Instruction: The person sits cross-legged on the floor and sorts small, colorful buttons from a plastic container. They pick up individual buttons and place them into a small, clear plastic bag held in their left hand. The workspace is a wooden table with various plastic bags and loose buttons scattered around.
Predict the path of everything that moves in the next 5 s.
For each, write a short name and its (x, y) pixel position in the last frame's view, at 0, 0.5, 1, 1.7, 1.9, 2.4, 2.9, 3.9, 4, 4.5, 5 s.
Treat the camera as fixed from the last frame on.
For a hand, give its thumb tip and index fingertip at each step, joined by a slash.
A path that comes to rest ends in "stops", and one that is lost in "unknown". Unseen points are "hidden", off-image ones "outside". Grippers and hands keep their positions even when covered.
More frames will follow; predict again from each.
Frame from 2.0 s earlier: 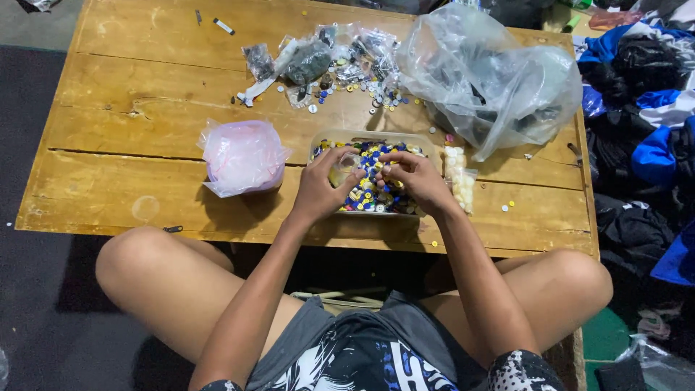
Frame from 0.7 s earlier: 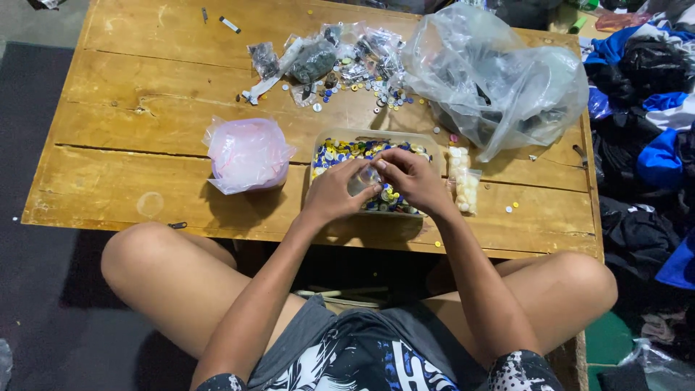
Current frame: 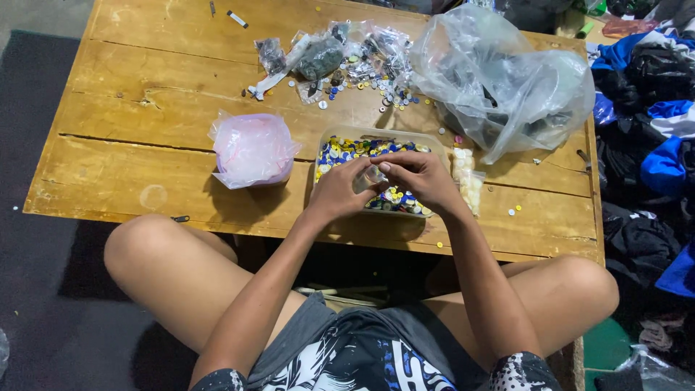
handful of small colorful buttons: (392, 165) (393, 163) (399, 163) (401, 164) (400, 163) (406, 163) (413, 166) (403, 163) (403, 161) (410, 161) (404, 159)
right hand: (382, 166)/(372, 157) (396, 163)/(386, 148) (402, 154)/(389, 142) (398, 153)/(395, 142) (398, 159)/(395, 146) (397, 155)/(400, 148) (402, 156)/(402, 143) (403, 154)/(401, 142) (403, 152)/(401, 140) (405, 155)/(399, 145) (402, 158)/(405, 143)

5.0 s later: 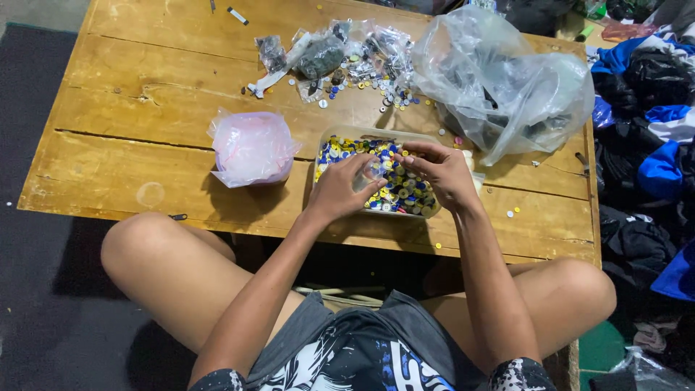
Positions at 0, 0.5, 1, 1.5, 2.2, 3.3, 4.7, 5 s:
handful of small colorful buttons: (404, 161) (397, 166) (388, 173) (390, 172) (418, 162) (398, 170) (413, 163) (404, 165)
right hand: (403, 160)/(406, 144) (398, 166)/(394, 153) (384, 176)/(380, 165) (386, 176)/(382, 164) (416, 154)/(412, 145) (393, 178)/(394, 165) (406, 158)/(406, 146) (408, 163)/(397, 151)

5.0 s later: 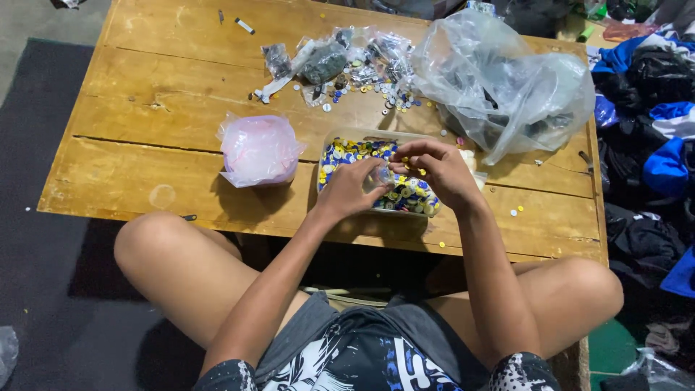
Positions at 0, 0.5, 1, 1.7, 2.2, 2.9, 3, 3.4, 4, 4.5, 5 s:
small clear plastic bag: (379, 177) (378, 178) (380, 177) (378, 177) (377, 174) (377, 175) (376, 177) (379, 176) (343, 145) (323, 136) (331, 138)
handful of small colorful buttons: (406, 163) (395, 167) (395, 164) (393, 157) (382, 151) (378, 149) (375, 153) hidden hidden hidden hidden
left hand: (386, 192)/(388, 165) (384, 191)/(386, 168) (383, 189)/(387, 167) (383, 187)/(384, 165) (385, 187)/(374, 172) (385, 188)/(369, 180) (384, 186)/(370, 179) (382, 191)/(373, 180) (366, 150)/(354, 128) (344, 134)/(337, 121) (353, 138)/(345, 119)
right hand: (410, 160)/(399, 149) (404, 170)/(390, 152) (387, 167)/(384, 153) (393, 144)/(386, 144) (390, 141)/(378, 135) (386, 133)/(375, 129) (378, 139)/(369, 134) (387, 132)/(371, 122) (385, 195)/(396, 160) (339, 194)/(332, 151) (312, 155)/(325, 156)

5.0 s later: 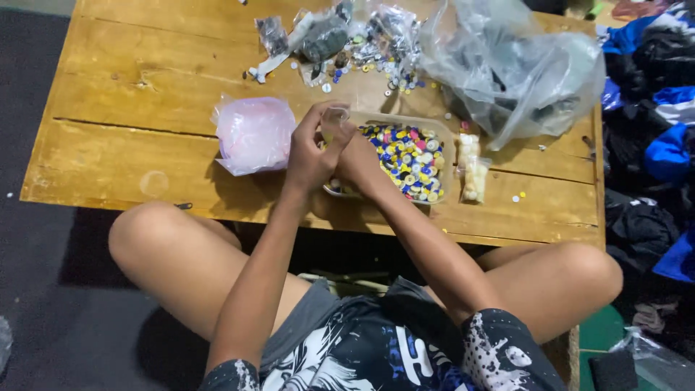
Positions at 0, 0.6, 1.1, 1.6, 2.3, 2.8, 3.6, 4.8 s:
small clear plastic bag: (331, 126) (337, 124) (356, 136) (360, 141) stops
left hand: (355, 126)/(346, 105) (357, 123)/(347, 107) (378, 137)/(370, 119) (376, 134)/(376, 121) (384, 141)/(376, 123) (383, 140)/(376, 124) (383, 143)/(376, 127) (382, 147)/(376, 128)
right hand: (309, 143)/(322, 144) (385, 168)/(378, 151) (411, 160)/(401, 146) (428, 162)/(413, 154) (415, 188)/(412, 170) (427, 165)/(416, 156) (423, 156)/(420, 136) (419, 154)/(413, 140)

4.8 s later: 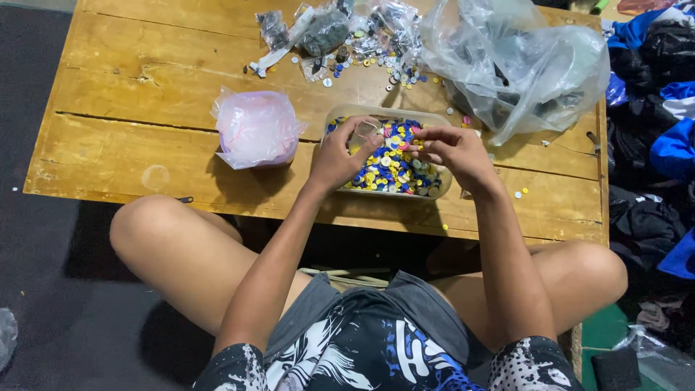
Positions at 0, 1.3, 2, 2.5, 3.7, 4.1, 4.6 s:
small clear plastic bag: (364, 135) (379, 159) (379, 157) (380, 157) (369, 147) stops
left hand: (382, 139)/(376, 120) (395, 170)/(397, 143) (390, 170)/(395, 143) (387, 167)/(398, 141) (389, 148)/(387, 130) stops
right hand: (420, 147)/(414, 133) (407, 153)/(393, 144) (402, 150)/(390, 138) (405, 146)/(394, 138) (403, 163)/(396, 147) (418, 147)/(412, 139) (411, 151)/(410, 143)

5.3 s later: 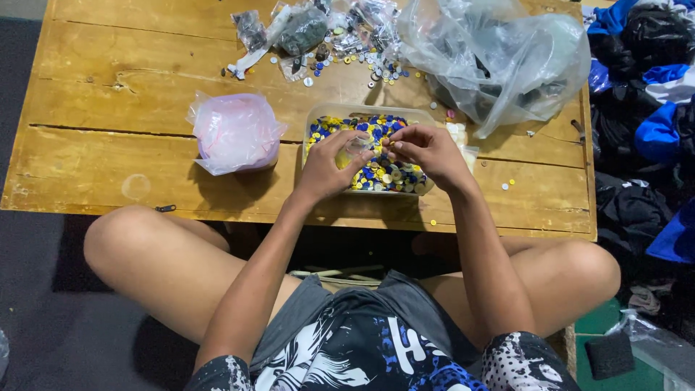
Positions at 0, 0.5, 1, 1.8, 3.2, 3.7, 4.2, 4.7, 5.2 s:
small clear plastic bag: (353, 151) (358, 153) (359, 154) (351, 147) (360, 154) (362, 158) (364, 157) (366, 157) (339, 137)
left hand: (371, 154)/(371, 136) (365, 165)/(371, 136) (377, 162)/(371, 138) (371, 151)/(367, 129) (371, 166)/(374, 135) (370, 169)/(378, 139) (373, 169)/(375, 143) (375, 171)/(371, 147) (356, 128)/(351, 113)
right hand: (392, 145)/(388, 137) (376, 148)/(366, 138) (375, 149)/(362, 135) (383, 180)/(378, 162) (384, 148)/(380, 132) (387, 156)/(369, 143) (396, 153)/(369, 142) (391, 146)/(363, 139) (384, 165)/(380, 157)

